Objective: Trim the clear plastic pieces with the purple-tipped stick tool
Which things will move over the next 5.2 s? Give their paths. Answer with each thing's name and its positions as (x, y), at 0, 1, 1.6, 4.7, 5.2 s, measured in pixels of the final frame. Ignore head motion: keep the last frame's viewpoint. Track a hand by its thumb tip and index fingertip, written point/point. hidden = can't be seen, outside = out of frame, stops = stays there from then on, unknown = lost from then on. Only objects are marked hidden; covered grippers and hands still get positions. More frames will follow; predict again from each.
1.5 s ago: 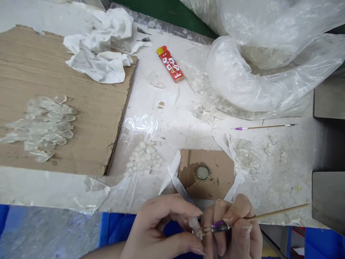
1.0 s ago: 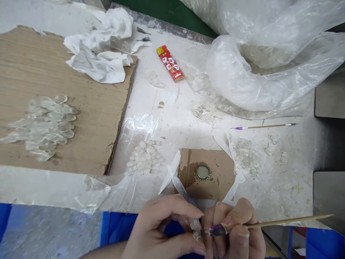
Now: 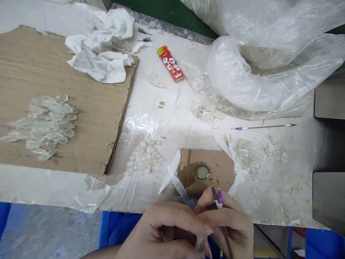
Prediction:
purple-tipped wooden stick tool: (226, 234) (240, 239) (230, 236) (232, 238) (233, 241)
small clear plastic piece: (201, 243) (200, 250) (201, 248) hidden hidden
left hand: outside/(217, 221) (206, 257)/(215, 238) outside/(222, 242) unknown
right hand: (202, 224)/(188, 222) (216, 256)/(202, 249) outside outside outside

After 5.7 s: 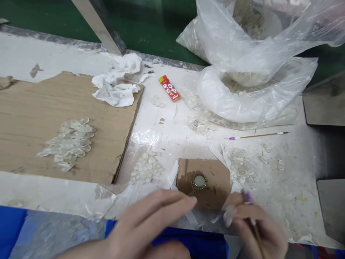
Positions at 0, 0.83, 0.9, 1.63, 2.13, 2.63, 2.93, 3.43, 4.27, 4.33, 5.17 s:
purple-tipped wooden stick tool: (256, 230) (233, 230) (231, 229) (234, 227) (204, 229) (244, 239) (239, 208) (239, 214) (244, 228) (245, 228) (252, 238)
small clear plastic piece: hidden hidden (166, 180) (175, 206) (171, 202) (186, 215) (194, 220) (198, 225) (194, 239) stops
small clear plastic piece: hidden hidden (173, 175) (184, 201) stops
left hand: (180, 233)/(196, 196) (153, 167)/(167, 164) (153, 185)/(168, 181) (174, 201)/(173, 214) (163, 199)/(170, 208) (188, 210)/(187, 214) (189, 219)/(191, 233) (193, 227)/(210, 216) (200, 243)/(200, 231) (199, 244)/(199, 230) (202, 244)/(202, 232)
right hand: (233, 213)/(232, 213) (212, 195)/(210, 201) (210, 194)/(208, 201) (215, 200)/(214, 198) (193, 200)/(178, 196) (231, 230)/(213, 216) (237, 204)/(216, 212) (237, 214)/(216, 227) (233, 232)/(216, 235) (232, 232)/(215, 236) (229, 245)/(209, 243)

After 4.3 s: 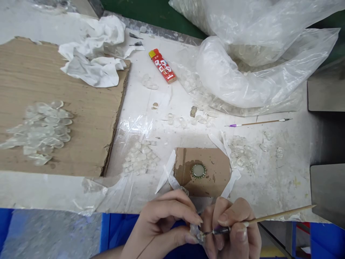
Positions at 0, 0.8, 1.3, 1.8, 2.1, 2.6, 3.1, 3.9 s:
purple-tipped wooden stick tool: (254, 221) (264, 232) (253, 232) (242, 225) (241, 224) (227, 232) (222, 225) (215, 217)
small clear plastic piece: (197, 232) (196, 234) (195, 228) (197, 225) (196, 219) (187, 217) (176, 204) (176, 203)
left hand: (203, 236)/(203, 223) (205, 236)/(206, 225) (196, 231)/(198, 217) (198, 224)/(204, 222) (192, 221)/(204, 212) (193, 228)/(194, 203) (178, 211)/(181, 196) (177, 207)/(182, 191)
right hand: (239, 224)/(221, 231) (236, 238)/(215, 239) (241, 227)/(219, 221) (205, 211)/(203, 211) (205, 226)/(212, 211) (191, 220)/(200, 221) unknown

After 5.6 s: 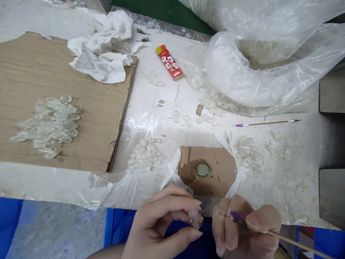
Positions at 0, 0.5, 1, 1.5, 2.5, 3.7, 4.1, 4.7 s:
purple-tipped wooden stick tool: hidden (228, 230) (226, 229) (228, 229) (230, 236) (230, 236) (229, 236) (228, 238)
small clear plastic piece: (194, 218) (194, 235) (198, 236) (199, 239) (198, 244) (201, 241) (201, 240) (203, 243)
left hand: (197, 232)/(201, 205) outside/(200, 225) (206, 249)/(210, 218) outside/(213, 224) (193, 256)/(215, 222) unknown

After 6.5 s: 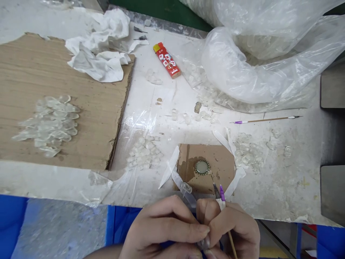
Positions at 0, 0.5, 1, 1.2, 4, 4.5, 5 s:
purple-tipped wooden stick tool: hidden hidden (267, 217) (247, 218) (255, 221) (247, 219) (240, 217)
small clear plastic piece: (186, 188) (186, 188) (188, 187) (194, 204) (191, 224) (186, 222) (185, 216)
left hand: (200, 258)/(215, 237) (184, 207)/(189, 193) (172, 197)/(194, 190) (174, 207)/(194, 202) (200, 253)/(186, 211) (194, 237)/(186, 206) (197, 226)/(200, 208)

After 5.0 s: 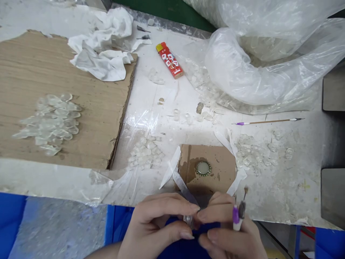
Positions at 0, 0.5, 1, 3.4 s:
purple-tipped wooden stick tool: (243, 220) (235, 218) (239, 234) (229, 233)
small clear plastic piece: (188, 219) (194, 227) (196, 248) hidden
left hand: (199, 228)/(203, 211) (208, 243)/(209, 212) outside/(210, 236) outside/(236, 220)

